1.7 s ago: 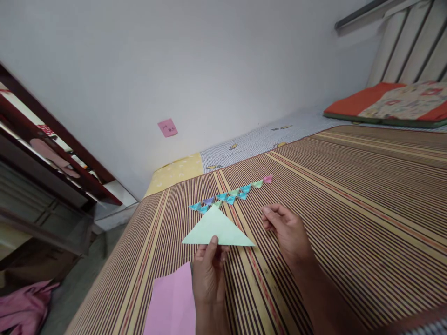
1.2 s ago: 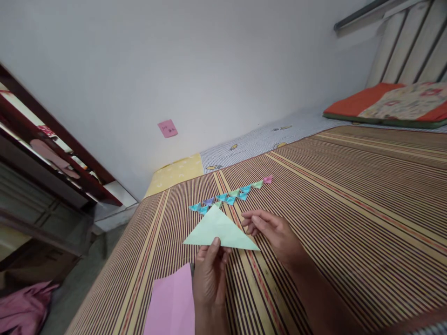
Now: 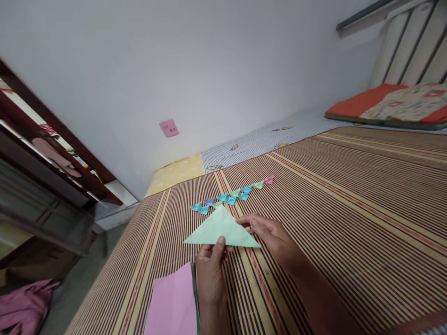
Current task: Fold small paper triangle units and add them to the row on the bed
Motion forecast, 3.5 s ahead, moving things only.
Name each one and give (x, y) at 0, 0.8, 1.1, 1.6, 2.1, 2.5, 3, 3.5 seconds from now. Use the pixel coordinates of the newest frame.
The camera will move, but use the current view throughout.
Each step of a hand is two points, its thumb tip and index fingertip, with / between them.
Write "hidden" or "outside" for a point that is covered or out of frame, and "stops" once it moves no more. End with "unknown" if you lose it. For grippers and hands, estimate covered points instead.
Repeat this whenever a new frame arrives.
light green folded paper: (222, 229) (248, 241) (247, 243) (246, 246) (247, 247) (251, 246) (254, 245) (218, 237)
left hand: (228, 237)/(223, 236) (248, 246)/(248, 249) (245, 241)/(242, 232) (244, 240)/(243, 235) (244, 239)/(238, 227) (230, 237)/(233, 238) (246, 248)/(240, 240) (220, 235)/(209, 224)
right hand: (249, 219)/(236, 223) (249, 220)/(252, 210) (247, 223)/(249, 211) (244, 230)/(256, 237) (243, 232)/(253, 237) (248, 228)/(258, 235) (248, 226)/(258, 233) (242, 230)/(247, 242)

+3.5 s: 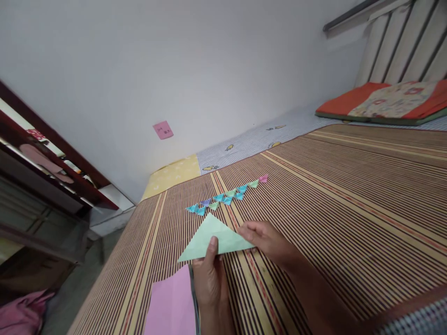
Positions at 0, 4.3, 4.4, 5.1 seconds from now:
light green folded paper: (214, 238) outside outside hidden
left hand: (216, 236)/(205, 225) outside outside unknown

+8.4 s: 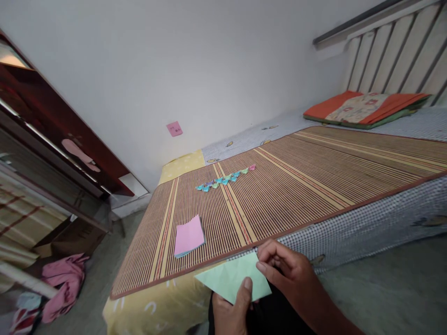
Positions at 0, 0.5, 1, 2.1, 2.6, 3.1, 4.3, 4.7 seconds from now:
light green folded paper: (237, 278) (238, 282) (242, 285) (234, 281) (225, 278) (225, 279) (256, 290) (256, 285)
right hand: (258, 261)/(263, 267) (258, 262)/(264, 268) (258, 265)/(266, 274) (253, 260)/(259, 273) (244, 294)/(250, 307) (245, 280)/(253, 292) (266, 264)/(268, 274) (264, 252)/(254, 240)

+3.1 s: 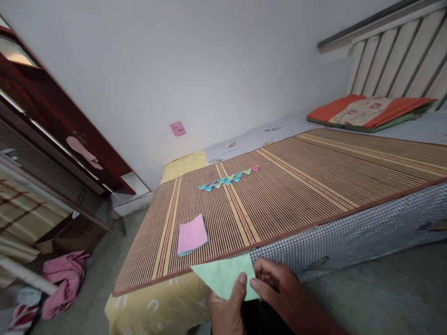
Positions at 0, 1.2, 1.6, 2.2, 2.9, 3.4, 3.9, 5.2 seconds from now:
light green folded paper: (230, 277) (262, 288) (262, 283) (252, 276) (251, 271) (253, 275) (255, 277) (260, 285)
left hand: (243, 271)/(237, 272) (252, 276)/(258, 280) (254, 275)/(258, 272) (248, 271)/(250, 269) (250, 276)/(256, 278) (258, 281)/(258, 277) unknown
right hand: (251, 278)/(259, 290) (274, 262)/(274, 272) (270, 251)/(260, 238) (268, 285)/(262, 287) (263, 271)/(272, 284) (263, 268)/(270, 279) (264, 266)/(273, 280) (259, 268)/(264, 278)

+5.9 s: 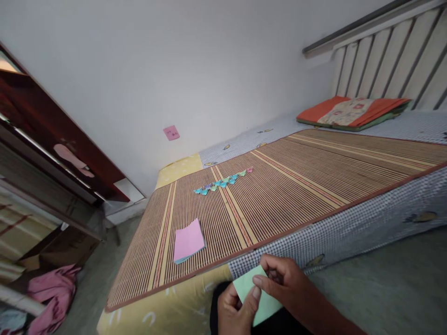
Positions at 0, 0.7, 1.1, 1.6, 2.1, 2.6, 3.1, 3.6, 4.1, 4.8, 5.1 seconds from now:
light green folded paper: (257, 294) (250, 290) (253, 293) (256, 299) (258, 281) (253, 292) (245, 279) (244, 275) (256, 283) (259, 275) (255, 273)
left hand: (256, 285)/(257, 282) (248, 281)/(248, 288) (250, 283)/(248, 296) (256, 289)/(253, 300) (265, 295)/(267, 297) (252, 279)/(251, 282) (243, 268)/(242, 271) (241, 264)/(241, 266) (257, 271)/(253, 284) (268, 280)/(257, 266) (263, 275)/(256, 268)
right hand: (255, 277)/(271, 286) (258, 271)/(263, 280) (257, 274)/(260, 276) (252, 275)/(264, 290) (255, 258)/(266, 271) (252, 273)/(265, 284) (253, 280)/(264, 293) (257, 301)/(265, 305) (258, 267)/(257, 273) (263, 260)/(265, 273) (264, 262)/(260, 258)

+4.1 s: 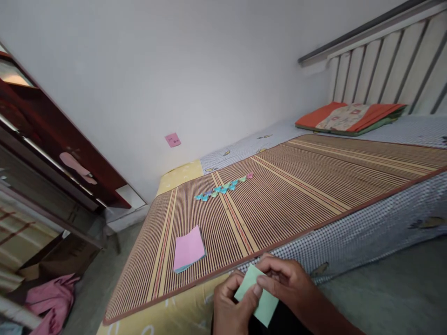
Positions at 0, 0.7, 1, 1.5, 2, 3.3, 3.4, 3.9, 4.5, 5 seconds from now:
light green folded paper: (256, 294) (260, 285) (256, 284) (255, 282) (256, 283) (257, 285) (256, 284) (255, 287) (261, 286) (262, 285)
left hand: (258, 282)/(254, 296) (269, 291)/(259, 276) (264, 286)/(257, 278) (262, 288)/(257, 283) (262, 287)/(256, 281) (264, 291)/(258, 283) (263, 290)/(257, 282) (260, 288)/(252, 268) (263, 290)/(261, 284) (273, 293)/(265, 283)
right hand: (258, 277)/(258, 283) (263, 270)/(266, 284) (265, 272)/(260, 268) (276, 279)/(268, 269) (279, 286)/(267, 274) (268, 285)/(260, 283) (267, 287)/(258, 286) (270, 289)/(260, 303) (272, 272)/(264, 277) (267, 273)/(277, 296)

